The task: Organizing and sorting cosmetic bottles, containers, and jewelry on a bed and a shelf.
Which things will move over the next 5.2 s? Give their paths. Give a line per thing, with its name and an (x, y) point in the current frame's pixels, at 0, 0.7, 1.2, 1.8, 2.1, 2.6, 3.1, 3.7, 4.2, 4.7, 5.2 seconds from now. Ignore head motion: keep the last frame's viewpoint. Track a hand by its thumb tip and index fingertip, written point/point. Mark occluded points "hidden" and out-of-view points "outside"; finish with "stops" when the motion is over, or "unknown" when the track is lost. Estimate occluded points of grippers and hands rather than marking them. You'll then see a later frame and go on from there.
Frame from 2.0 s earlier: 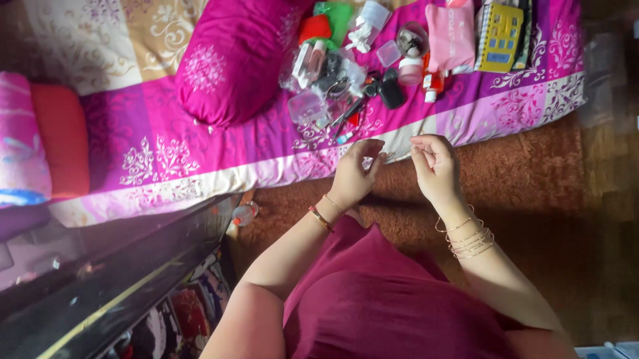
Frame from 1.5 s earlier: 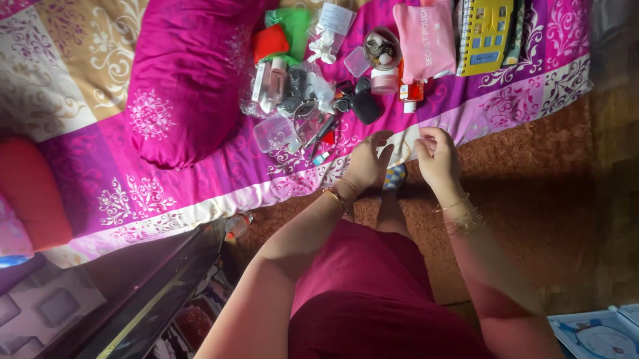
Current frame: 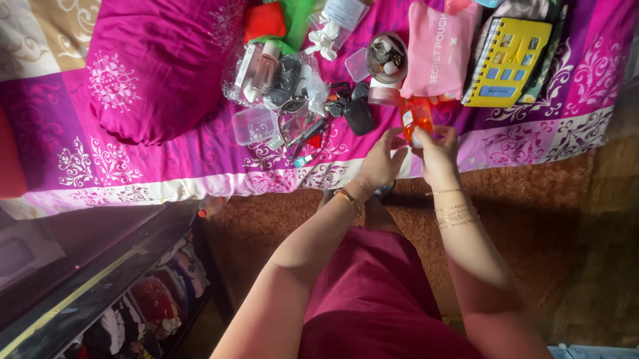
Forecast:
orange liquid bottle with white cap: (416, 118) (370, 216) outside outside outside outside outside outside outside outside outside
left hand: (406, 152)/(403, 131) (362, 249)/(346, 224) outside outside outside outside outside outside outside outside outside
right hand: (415, 125)/(437, 126) (377, 245)/(391, 226) outside outside outside outside outside outside outside outside outside

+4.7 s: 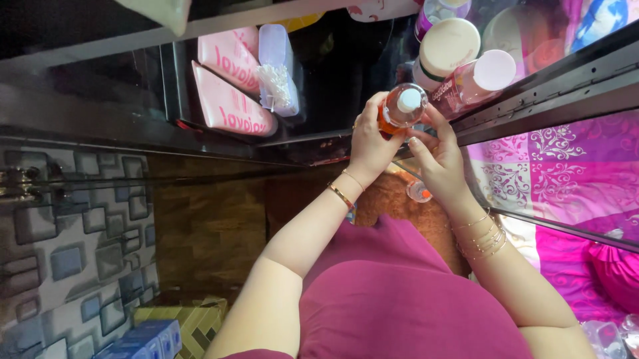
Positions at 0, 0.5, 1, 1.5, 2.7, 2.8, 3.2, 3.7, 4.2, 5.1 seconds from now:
orange liquid bottle with white cap: (400, 110) (401, 105) (410, 96) (413, 91) stops
left hand: (410, 131)/(389, 93) (391, 130)/(381, 92) (407, 119)/(390, 97) (412, 144)/(402, 123) outside outside outside outside outside outside
right hand: (411, 139)/(429, 104) (411, 143)/(423, 113) (408, 145)/(420, 116) (417, 152)/(429, 125) outside outside outside outside outside outside

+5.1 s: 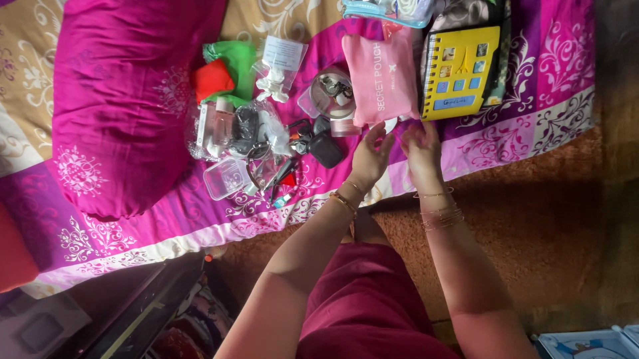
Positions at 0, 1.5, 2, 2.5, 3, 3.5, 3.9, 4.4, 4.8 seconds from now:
pack of cotton pads in plastic sleeve: (414, 75) (401, 96) (387, 160) (247, 289) outside outside outside outside outside
left hand: (394, 136)/(384, 126) (394, 135)/(384, 123) (392, 181)/(371, 161) outside/(210, 311) outside outside outside outside outside
right hand: (407, 134)/(421, 114) (394, 137)/(410, 135) (386, 234)/(400, 217) outside/(311, 339) outside outside outside outside (257, 224)/(250, 194)

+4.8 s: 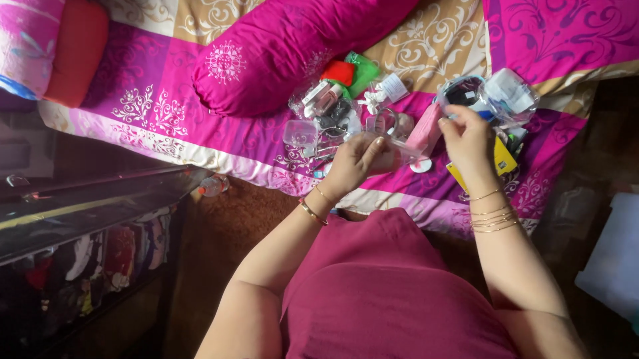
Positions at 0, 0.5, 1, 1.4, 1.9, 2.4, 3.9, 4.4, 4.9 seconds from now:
pack of cotton pads in plastic sleeve: (387, 156) (399, 148) (325, 202) (199, 331) outside outside outside outside outside
left hand: (381, 141)/(383, 150) (390, 132)/(397, 136) (295, 189)/(311, 184) outside/(153, 339) outside outside outside outside outside
right hand: (441, 124)/(444, 112) (438, 121)/(435, 107) (350, 216)/(347, 178) (231, 335)/(213, 315) outside outside outside outside outside

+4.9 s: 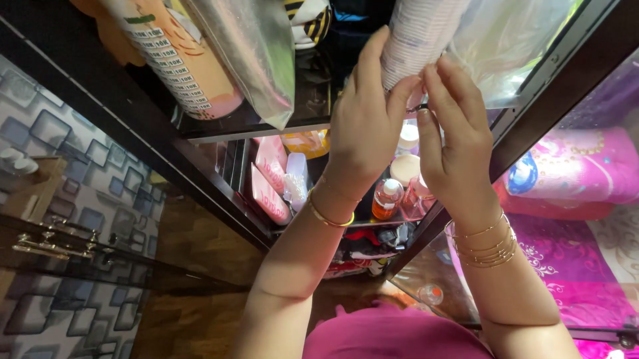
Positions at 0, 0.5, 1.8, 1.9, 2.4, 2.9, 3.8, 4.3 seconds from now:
pack of cotton pads in plastic sleeve: (419, 40) (415, 38) (420, 18) (419, 24) (392, 63) hidden hidden hidden
left hand: (413, 81)/(381, 32) (408, 81)/(379, 25) (410, 81)/(404, 30) (411, 86)/(402, 37) (406, 184)/(405, 155) (473, 290)/(483, 276) outside outside
right hand: (422, 114)/(424, 71) (429, 120)/(421, 94) (432, 97)/(420, 56) (436, 103)/(422, 63) (448, 173)/(437, 147) (522, 313)/(519, 290) outside outside

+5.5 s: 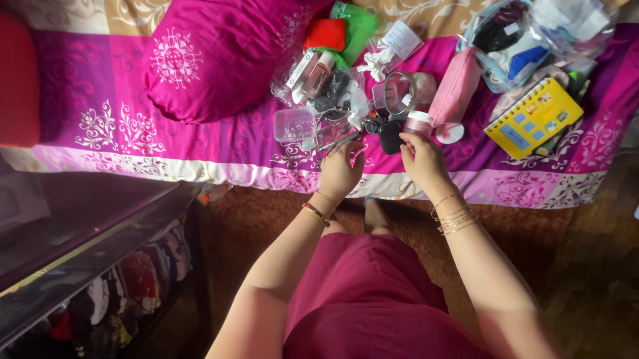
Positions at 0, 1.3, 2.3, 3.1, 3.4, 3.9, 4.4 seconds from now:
small clear hinged plastic box: (391, 96) (370, 104) (370, 135) (375, 140) (368, 137) (349, 126) (283, 154)
round clear container of jewelry: (419, 90) (419, 90) (419, 90) (419, 90) (420, 88) (400, 87) (343, 146)
left hand: (361, 156)/(362, 148) (358, 83)/(367, 79) (355, 127)/(362, 119) (355, 136)/(357, 134) (349, 138)/(357, 131) (359, 141)/(343, 118) (300, 183)/(270, 157)
right hand: (402, 148)/(402, 137) (367, 116)/(367, 76) (364, 136)/(363, 119) (382, 123)/(374, 111) (402, 110)/(414, 94) (392, 113)/(397, 107) (343, 195)/(347, 182)

